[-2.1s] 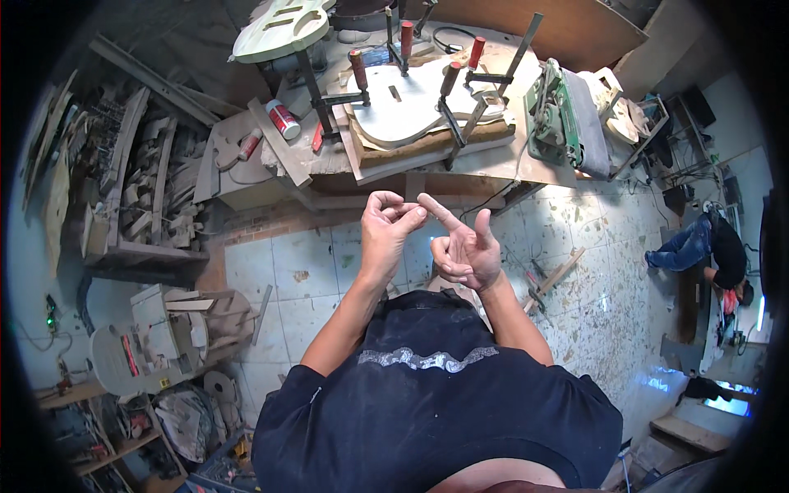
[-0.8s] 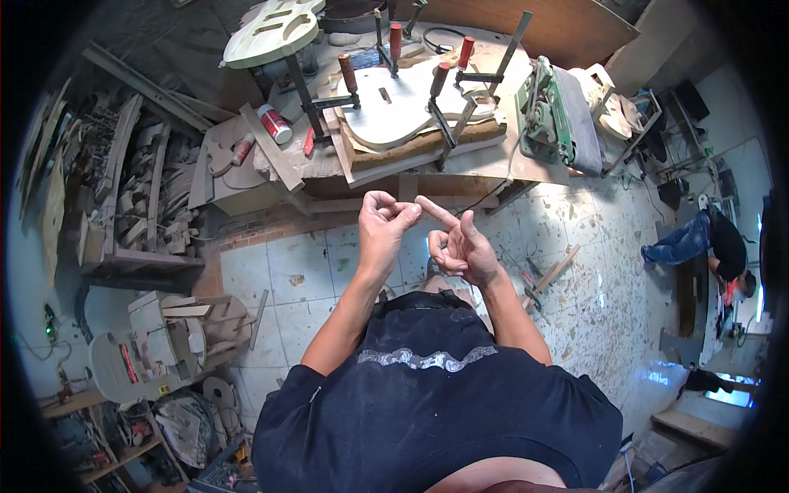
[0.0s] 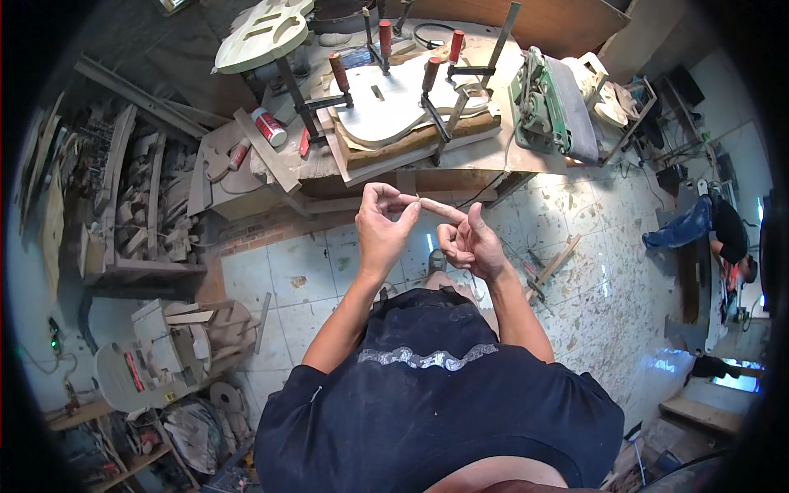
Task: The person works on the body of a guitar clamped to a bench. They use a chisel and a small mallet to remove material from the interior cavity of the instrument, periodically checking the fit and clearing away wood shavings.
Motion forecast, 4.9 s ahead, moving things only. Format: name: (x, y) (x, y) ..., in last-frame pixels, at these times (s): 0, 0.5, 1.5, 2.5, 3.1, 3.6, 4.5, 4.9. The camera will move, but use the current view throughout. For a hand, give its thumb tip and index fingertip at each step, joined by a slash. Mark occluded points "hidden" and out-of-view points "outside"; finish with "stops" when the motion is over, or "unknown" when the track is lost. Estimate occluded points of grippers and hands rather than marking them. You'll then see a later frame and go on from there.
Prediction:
left hand: (417, 203)/(396, 195) (417, 212)/(400, 209) (433, 213)/(434, 204) (437, 217)/(438, 206) (428, 212)/(425, 210) (427, 214)/(429, 204) (420, 209)/(418, 205) (422, 209)/(418, 198)

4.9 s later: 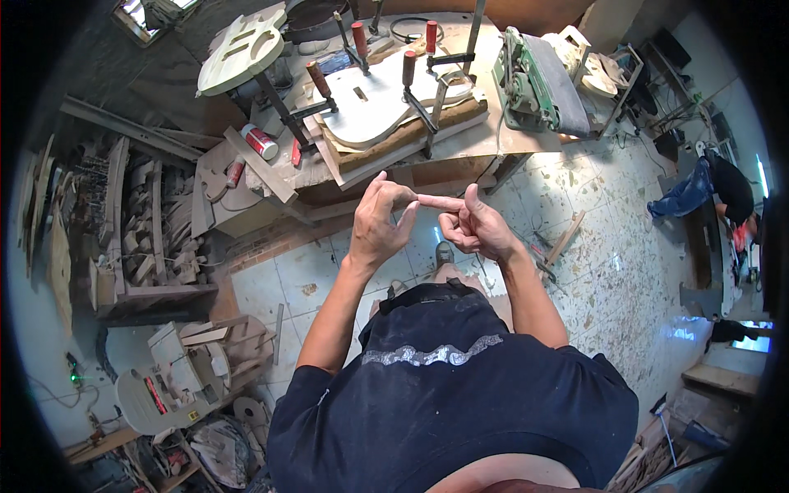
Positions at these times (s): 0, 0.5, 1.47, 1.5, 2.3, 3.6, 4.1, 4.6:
left hand: (415, 204)/(408, 193) (415, 212)/(412, 204) (413, 210)/(409, 196) (413, 210)/(409, 196) (415, 212)/(415, 209) (430, 199)/(434, 202) stops
right hand: (476, 182)/(420, 202) (463, 199)/(423, 211) (467, 186)/(420, 208) (467, 187)/(420, 208) (467, 201)/(424, 209) (488, 193)/(430, 186) (485, 193)/(428, 184) (480, 199)/(427, 186)

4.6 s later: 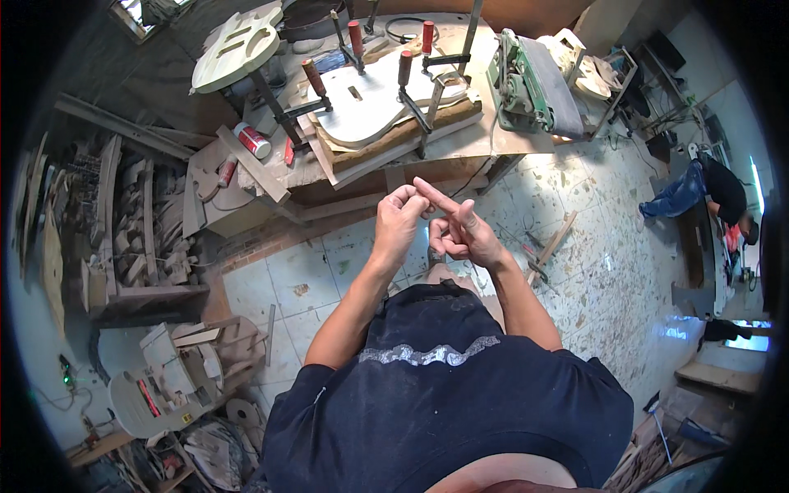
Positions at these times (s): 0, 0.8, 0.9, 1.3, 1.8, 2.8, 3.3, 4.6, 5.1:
guitar body clamped to a board with red-handled clamps: (378, 101) (378, 101) (378, 101) (378, 101) (378, 101) (378, 101) (378, 101) (380, 69) (374, 80)
left hand: (423, 199)/(428, 203) (422, 199)/(430, 199) (424, 199)/(431, 201) (421, 203)/(423, 208) (419, 201)/(426, 202) (420, 198)/(428, 204) (406, 205)/(409, 212) (313, 80)/(306, 84) (318, 87)/(320, 95)
right hand: (475, 199)/(421, 186) (491, 189)/(422, 185) (490, 191)/(422, 186) (472, 212)/(420, 189) (488, 188)/(424, 181) (454, 208)/(415, 183) (422, 227)/(405, 186) (470, 14)/(476, 15) (468, 6)/(475, 21)

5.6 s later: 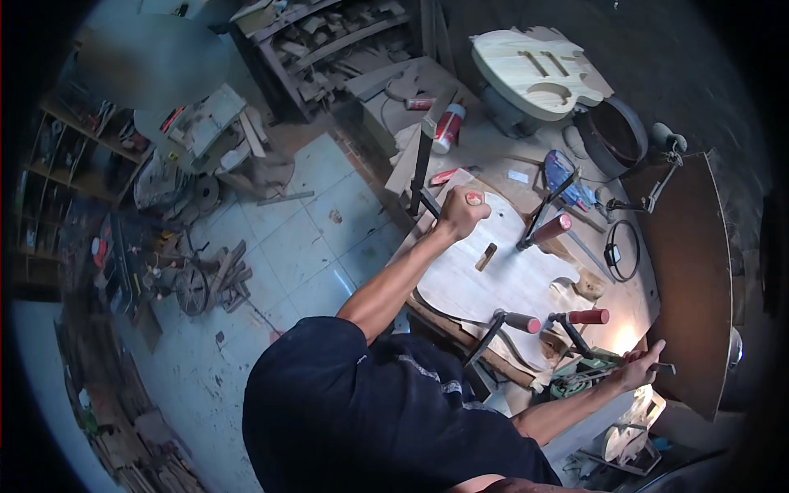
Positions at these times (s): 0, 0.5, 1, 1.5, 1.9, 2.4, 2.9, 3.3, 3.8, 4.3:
guitar body clamped to a board with red-handled clamps: (509, 277) (364, 311) (281, 299) (267, 251) (281, 233) (293, 230) (295, 224) (311, 229) stops
left hand: (484, 212)/(472, 217) (331, 246)/(327, 255) (243, 280)/(242, 286) (232, 272)/(231, 275) (257, 263)/(259, 264) (271, 253)/(271, 254) (275, 249)/(274, 249) (275, 245)/(273, 247) (294, 245)/(304, 250) (299, 264)/(306, 264)
right hand: (664, 341)/(643, 357) (604, 329)/(580, 349) (421, 240)/(420, 269) (338, 192)/(348, 212) (335, 197)/(345, 212) (337, 193)/(347, 205) (339, 193)/(347, 203) (344, 225)/(358, 217) (307, 251)/(320, 245) (279, 280)/(301, 261)

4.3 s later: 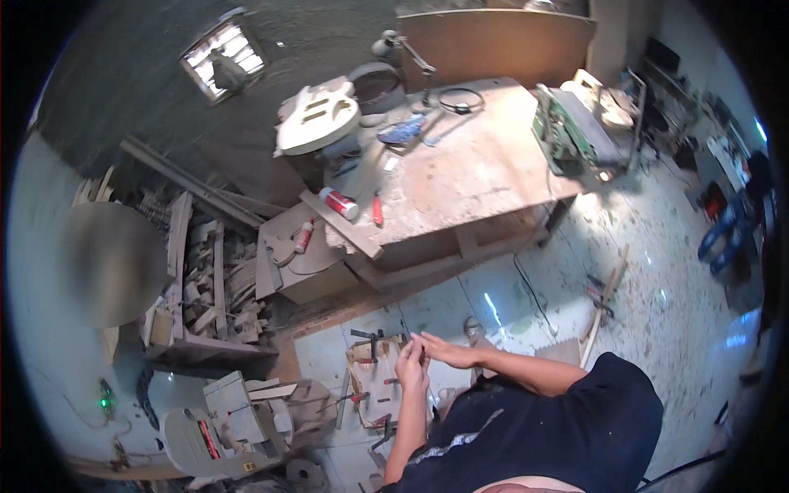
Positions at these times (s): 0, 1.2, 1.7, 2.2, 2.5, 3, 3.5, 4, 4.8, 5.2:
left hand: (414, 341)/(416, 339) (471, 262)/(460, 267) (452, 246)/(446, 248) (468, 256)/(460, 252) (414, 298)/(419, 305) (525, 263)/(528, 270) (518, 262)/(518, 265) (568, 308)/(561, 317) (585, 374)/(577, 376) (579, 376)/(571, 379)
right hand: (425, 352)/(412, 337) (489, 277)/(474, 254) (469, 257)/(455, 235) (526, 282)/(513, 277) (567, 326)/(559, 330) (536, 277)/(535, 259) (535, 311)/(535, 307) (564, 331)/(567, 323) (581, 380)/(583, 377) (574, 363)/(578, 382)

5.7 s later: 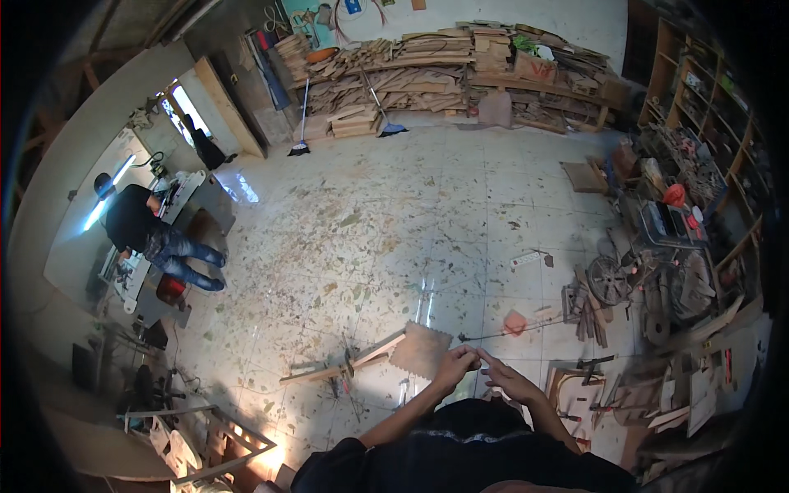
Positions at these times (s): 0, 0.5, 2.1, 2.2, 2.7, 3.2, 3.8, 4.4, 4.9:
left hand: (474, 355)/(477, 357) (517, 330)/(520, 332) (562, 352)/(562, 357) (561, 359)/(560, 364) (562, 355)/(562, 358) (568, 356)/(568, 355) (569, 361)/(571, 353) (569, 363)/(572, 354) (563, 361)/(574, 347)
right hand: (486, 370)/(480, 348) (534, 348)/(530, 328) (548, 370)/(568, 360) (545, 373)/(567, 364) (544, 368)/(574, 359) stops

